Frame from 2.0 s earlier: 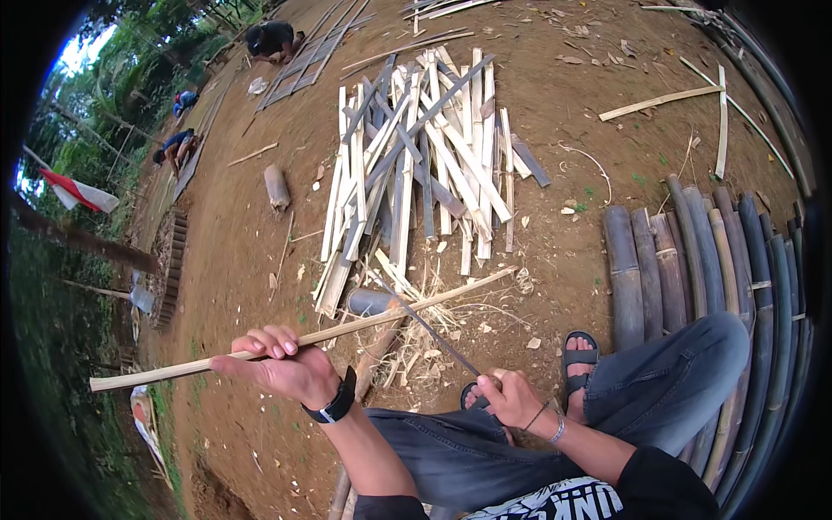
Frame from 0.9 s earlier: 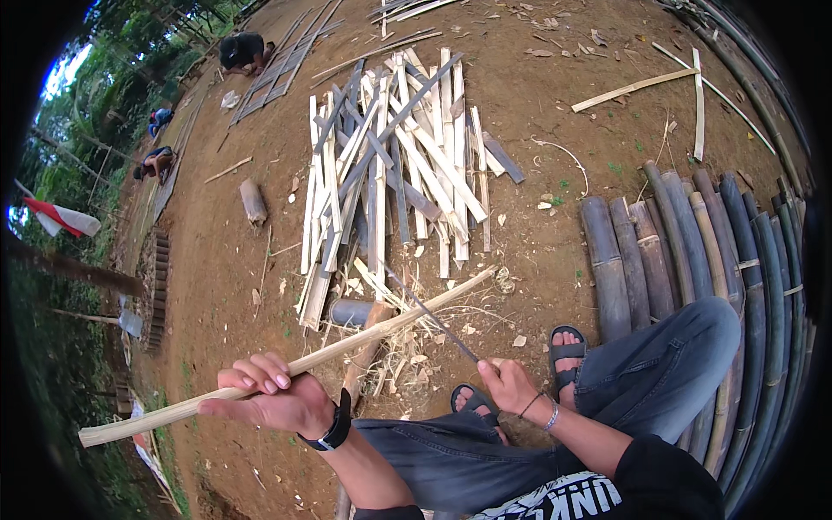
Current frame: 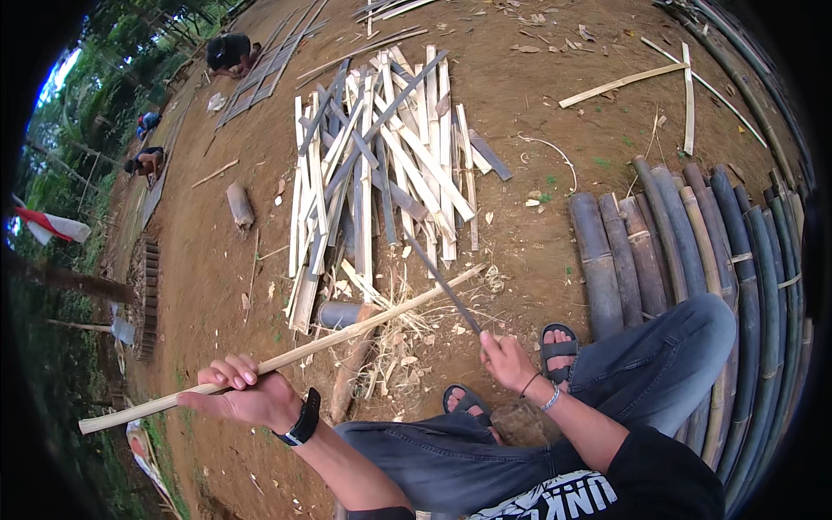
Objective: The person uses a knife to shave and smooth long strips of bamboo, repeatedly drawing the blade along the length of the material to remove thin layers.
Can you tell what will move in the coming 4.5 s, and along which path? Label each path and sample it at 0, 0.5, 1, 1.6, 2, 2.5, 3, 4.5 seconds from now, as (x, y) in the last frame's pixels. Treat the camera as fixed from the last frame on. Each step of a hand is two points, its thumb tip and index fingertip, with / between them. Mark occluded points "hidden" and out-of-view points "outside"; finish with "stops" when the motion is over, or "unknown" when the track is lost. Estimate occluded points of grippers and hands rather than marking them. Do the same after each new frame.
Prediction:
long knife with wooden handle: (450, 292) (431, 302) (421, 320) (474, 280) (407, 327) (510, 245) (509, 247) (415, 298)
long thin bamboo strip: (302, 351) (291, 358) (286, 363) (278, 365) (273, 370) (276, 358) (237, 283) (263, 291)
left hand: (180, 405)/(222, 382) (183, 407)/(224, 384) (186, 410)/(227, 386) (189, 413)/(234, 387) (189, 416)/(236, 393) (177, 386)/(214, 360) (137, 225)/(172, 215) (128, 218)/(162, 214)
right hand: (484, 334)/(490, 364) (465, 337)/(481, 354) (457, 352)/(470, 374) (501, 317)/(513, 338) (464, 361)/(486, 377) (544, 287)/(545, 320) (552, 303)/(547, 337) (468, 336)/(474, 369)

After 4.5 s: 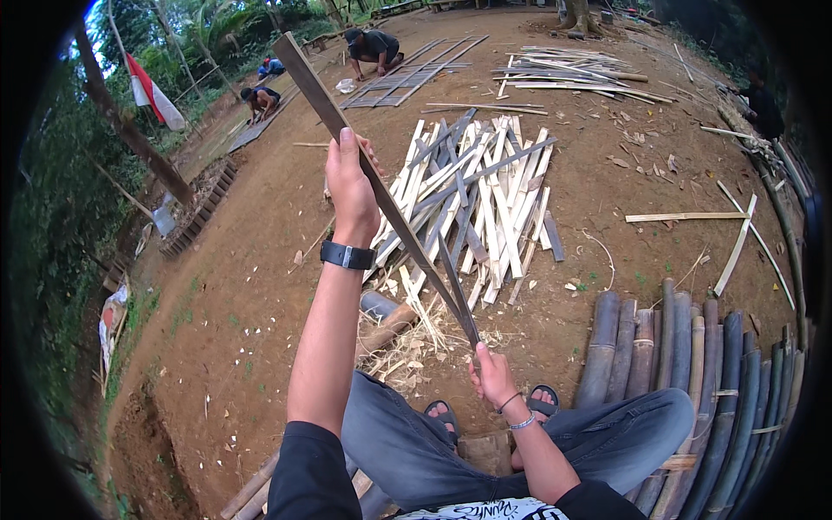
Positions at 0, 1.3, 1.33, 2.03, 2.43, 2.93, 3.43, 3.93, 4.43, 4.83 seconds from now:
long knife with wooden handle: (460, 299) (568, 293) (574, 292) (476, 328) (455, 325) (495, 322) (497, 327) (517, 320) (529, 322) (531, 325)
long thin bamboo strip: (397, 221) (376, 289) (379, 290) (379, 303) (376, 302) (374, 298) (380, 295) (387, 292) (383, 294) (387, 301)
left hand: (342, 130)/(359, 143) (247, 272)/(282, 278) (249, 274)/(284, 280) (257, 284)/(277, 303) (268, 280)/(281, 302) (267, 272)/(282, 298) (266, 263)/(281, 290) (271, 256)/(283, 283) (271, 263)/(282, 289) (283, 294)/(287, 307)
right hand: (484, 343)/(475, 373) (573, 330)/(557, 357) (576, 331)/(559, 357) (487, 356)/(495, 383) (476, 355)/(485, 384) (497, 350)/(502, 377) (506, 351)/(509, 375) (515, 342)/(518, 366) (531, 339)/(536, 364) (532, 345)/(536, 370)

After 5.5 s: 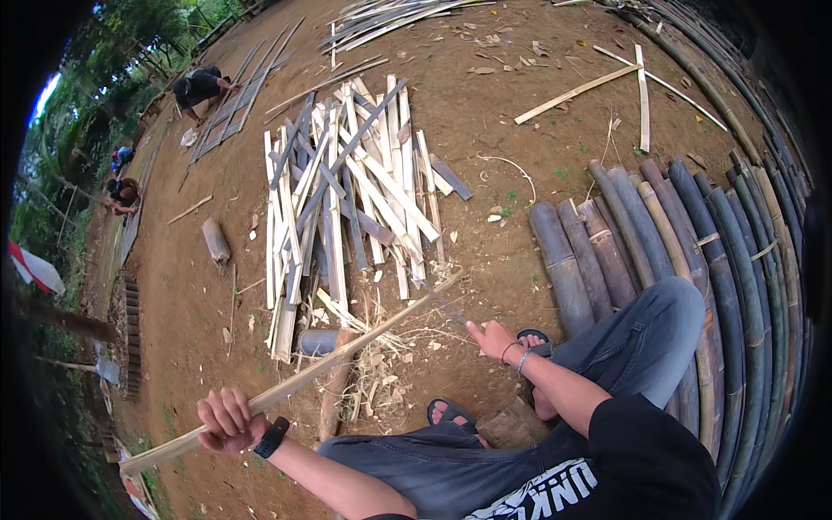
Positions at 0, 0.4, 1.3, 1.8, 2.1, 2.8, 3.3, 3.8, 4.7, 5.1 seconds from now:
long knife with wooden handle: (446, 308) (417, 312) (435, 307) (445, 308) (450, 295) (447, 290) (443, 301) (445, 295) (501, 212) (474, 255)
long thin bamboo strip: (306, 376) (303, 372) (297, 361) (301, 361) (304, 360) (301, 362) (298, 363) (285, 336) (241, 407) (134, 385)
left hand: (199, 437)/(218, 436) (195, 430)/(216, 431) (177, 394)/(207, 412) (179, 396)/(203, 407) (184, 397)/(204, 407) (186, 395)/(205, 406) (184, 395)/(204, 407) (160, 356)/(192, 370) (114, 444)/(147, 456) unknown
right hand: (472, 319)/(490, 337) (454, 330)/(477, 345) (463, 331)/(481, 346) (464, 322)/(480, 342) (466, 315)/(482, 333) (463, 312)/(480, 329) (459, 320)/(477, 336) (469, 314)/(482, 335) (513, 254)/(530, 274) (494, 301)/(511, 318)

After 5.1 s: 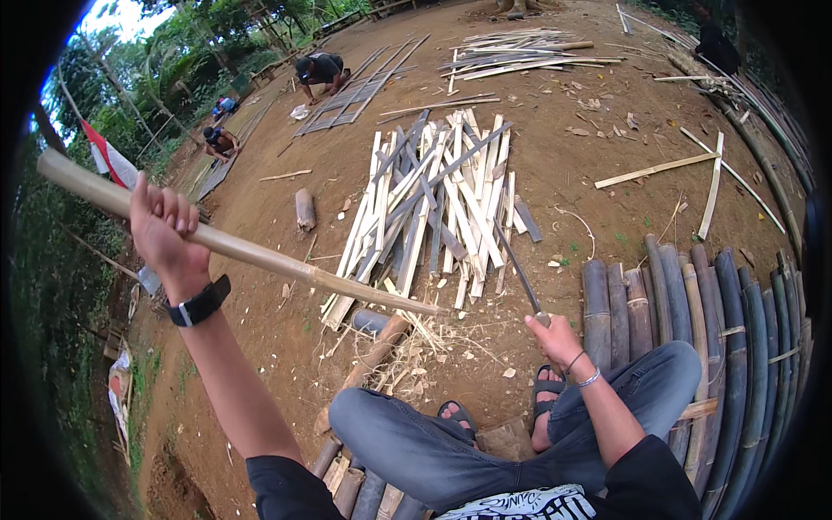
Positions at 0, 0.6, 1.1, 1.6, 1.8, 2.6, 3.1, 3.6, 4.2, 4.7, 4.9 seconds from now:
long knife with wooden handle: (523, 277) (488, 325) (519, 265) (469, 255) (480, 237) (573, 228) (605, 193) (629, 186) (556, 184) (472, 186) (487, 173)
long thin bamboo strip: (254, 255) (242, 218) (260, 254) (349, 192) (395, 174) (441, 211) (432, 209) (449, 235) (455, 253) (524, 238) (564, 231)
left hand: (136, 177)/(152, 214) (138, 102)/(147, 123) (154, 159)/(170, 176) (231, 57)/(258, 73) (299, 123)/(318, 139) (463, 263)/(455, 259) (449, 242)/(454, 247) (458, 266)/(457, 267) (467, 283)/(460, 282) (507, 268)/(501, 262) (542, 256)/(537, 250)
right hand: (527, 317)/(537, 337) (489, 350)/(497, 366) (504, 313)/(519, 316) (485, 323)/(501, 318) (490, 311)/(507, 307) (582, 274)/(592, 281) (614, 231)/(623, 243) (634, 219)/(639, 232) (558, 249)/(572, 259) (496, 240)/(511, 238) (506, 225)/(520, 225)

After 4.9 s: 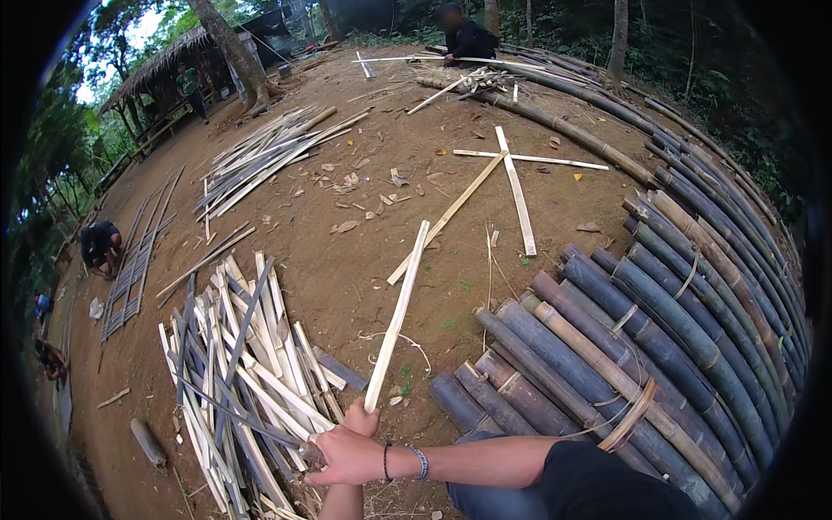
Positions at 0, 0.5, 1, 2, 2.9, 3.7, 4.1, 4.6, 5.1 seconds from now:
long knife with wooden handle: (257, 424) (319, 367) (277, 414) (321, 518) outside (364, 518) outside outside outside
long thin bamboo strip: (383, 364) (448, 255) stops
wide rough bamboo strip: (280, 406) (280, 406) (280, 406) (280, 406) (247, 367) outside outside outside outside
left hand: (378, 406)/(370, 401) (414, 357)/(389, 341) (392, 396)/(381, 392) (319, 507)/(328, 508) outside outside outside outside outside
right hand: (319, 476)/(333, 455) (346, 428)/(370, 411) (328, 449)/(349, 434) (330, 480)/(344, 478) (316, 378)/(321, 357) (536, 497)/(566, 413) outside outside outside

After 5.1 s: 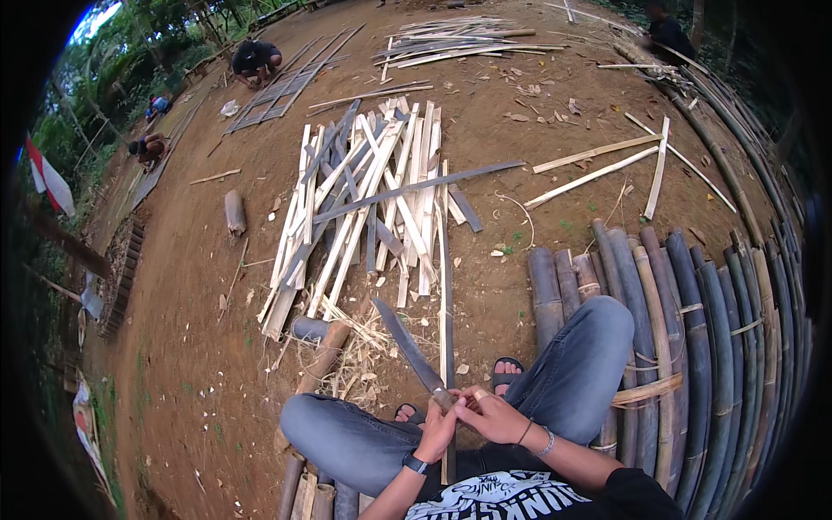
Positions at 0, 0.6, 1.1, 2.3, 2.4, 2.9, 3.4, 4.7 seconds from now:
long knife with wooden handle: (411, 351) (462, 371) (502, 277) (459, 226) (422, 246) (417, 300) (340, 321) (384, 300)
wide rough bamboo strip: (446, 325) (449, 322) (457, 329) (274, 174) (273, 210) (336, 282) (299, 302) (318, 288)
left hand: (459, 401)/(458, 396) (477, 400)/(440, 376) (465, 406)/(465, 400) (175, 85)/(192, 115) (163, 159)/(188, 175) (211, 264)/(231, 271) (184, 284)/(205, 305) (194, 261)/(217, 294)
right hand: (459, 409)/(465, 401) (458, 398)/(464, 385) (504, 340)/(510, 334) (483, 325)/(491, 306) (455, 342)/(466, 326) (441, 363)/(457, 346) (392, 369)/(402, 367) (417, 362)/(425, 369)

